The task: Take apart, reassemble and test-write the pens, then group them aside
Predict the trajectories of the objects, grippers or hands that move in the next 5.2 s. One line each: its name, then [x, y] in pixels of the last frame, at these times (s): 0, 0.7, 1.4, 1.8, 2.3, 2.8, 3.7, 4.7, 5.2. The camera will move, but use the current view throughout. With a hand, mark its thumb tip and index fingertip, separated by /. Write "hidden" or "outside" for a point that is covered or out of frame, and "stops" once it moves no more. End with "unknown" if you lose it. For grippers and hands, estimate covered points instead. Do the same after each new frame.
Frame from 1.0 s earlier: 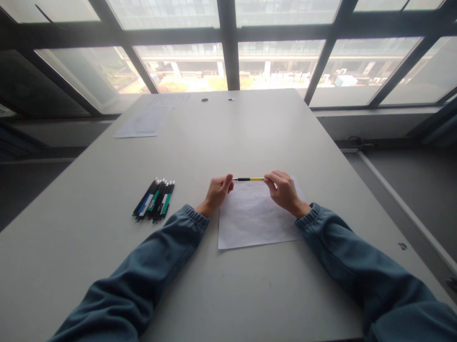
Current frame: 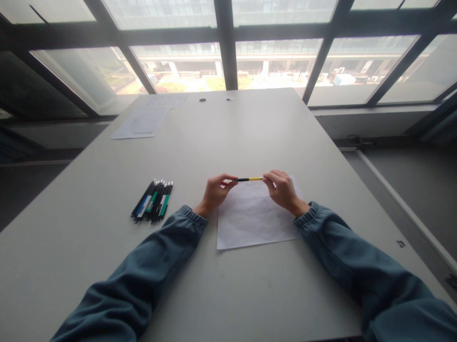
yellow pen with black grip: [253, 179] [252, 180] [252, 179] [252, 179] [252, 181] [252, 180] [252, 183] [277, 184] [276, 186]
left hand: [239, 182]/[237, 179] [233, 177]/[232, 192] [236, 180]/[239, 177] [240, 184]/[236, 166] [232, 176]/[230, 193] [237, 179]/[234, 186] [236, 182]/[233, 184] [225, 174]/[232, 180] [226, 174]/[232, 181]
right hand: [264, 179]/[262, 182] [262, 180]/[261, 183] [263, 179]/[261, 182] [263, 179]/[262, 183] [262, 181]/[261, 184] [264, 180]/[263, 184] [263, 181]/[258, 180] [287, 160]/[285, 176] [286, 161]/[276, 167]

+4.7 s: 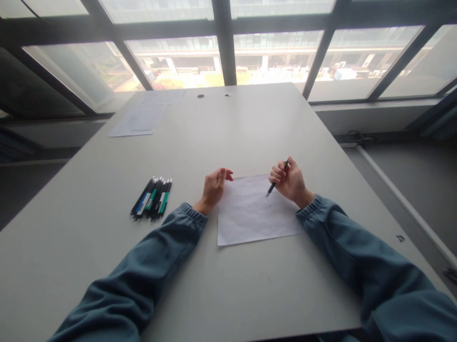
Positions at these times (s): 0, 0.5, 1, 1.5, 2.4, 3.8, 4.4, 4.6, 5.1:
yellow pen with black grip: [278, 178] [277, 180] [282, 172] [283, 169] [263, 190] [274, 178] [263, 183] [259, 173] [255, 172]
left hand: [225, 168]/[233, 175] [226, 169]/[233, 176] [241, 185]/[244, 185] [247, 196]/[248, 192] [248, 194]/[249, 192] [248, 192]/[251, 188] [246, 186]/[245, 186] [243, 181]/[241, 182] [239, 176]/[238, 176]
right hand: [288, 154]/[286, 170] [287, 155]/[277, 161] [291, 153]/[273, 162] [275, 163]/[273, 166] [244, 198]/[252, 201] [257, 178]/[264, 184] [260, 178]/[254, 180] [286, 160]/[264, 170] [275, 163]/[262, 170]

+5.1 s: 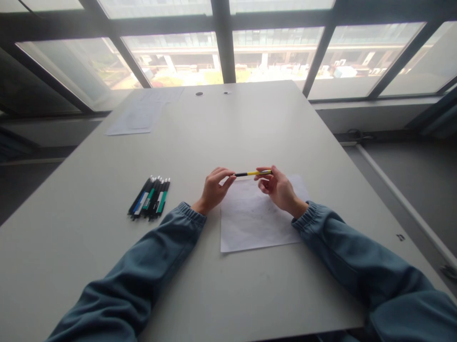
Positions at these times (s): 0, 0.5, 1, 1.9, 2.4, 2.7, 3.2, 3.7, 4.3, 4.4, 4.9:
yellow pen with black grip: [252, 173] [249, 170] [243, 172] [256, 162] [313, 139] stops
left hand: [236, 178]/[235, 177] [234, 175]/[235, 169] [229, 171]/[230, 168] [227, 170]/[226, 164] [227, 170]/[228, 165] [227, 170]/[229, 166] [225, 166]/[230, 168] [225, 166]/[230, 168] [226, 167]/[230, 168] [228, 169]/[231, 169] [235, 181]/[236, 179]
right hand: [272, 164]/[259, 171] [267, 168]/[266, 167] [260, 178]/[257, 176] [274, 167]/[271, 171] [320, 150]/[317, 152] [323, 151]/[321, 153] [318, 153]/[318, 154] [318, 154]/[318, 154] [318, 142]/[313, 147] [303, 146]/[297, 150] [265, 185]/[262, 186]

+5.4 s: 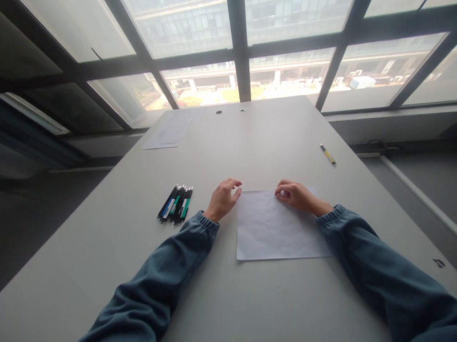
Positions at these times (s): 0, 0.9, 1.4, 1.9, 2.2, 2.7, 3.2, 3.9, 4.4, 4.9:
black pen with white label: [169, 206] [168, 203] [237, 190] [274, 177] stops
left hand: [239, 189]/[241, 187] [182, 188]/[175, 190] [233, 176]/[231, 171] [259, 179]/[254, 178] [259, 183]/[257, 181] [257, 183]/[256, 180] stops
right hand: [279, 196]/[276, 198] [279, 197]/[276, 198] [279, 196]/[276, 197] [297, 170]/[291, 177] [293, 180]/[292, 179] stops

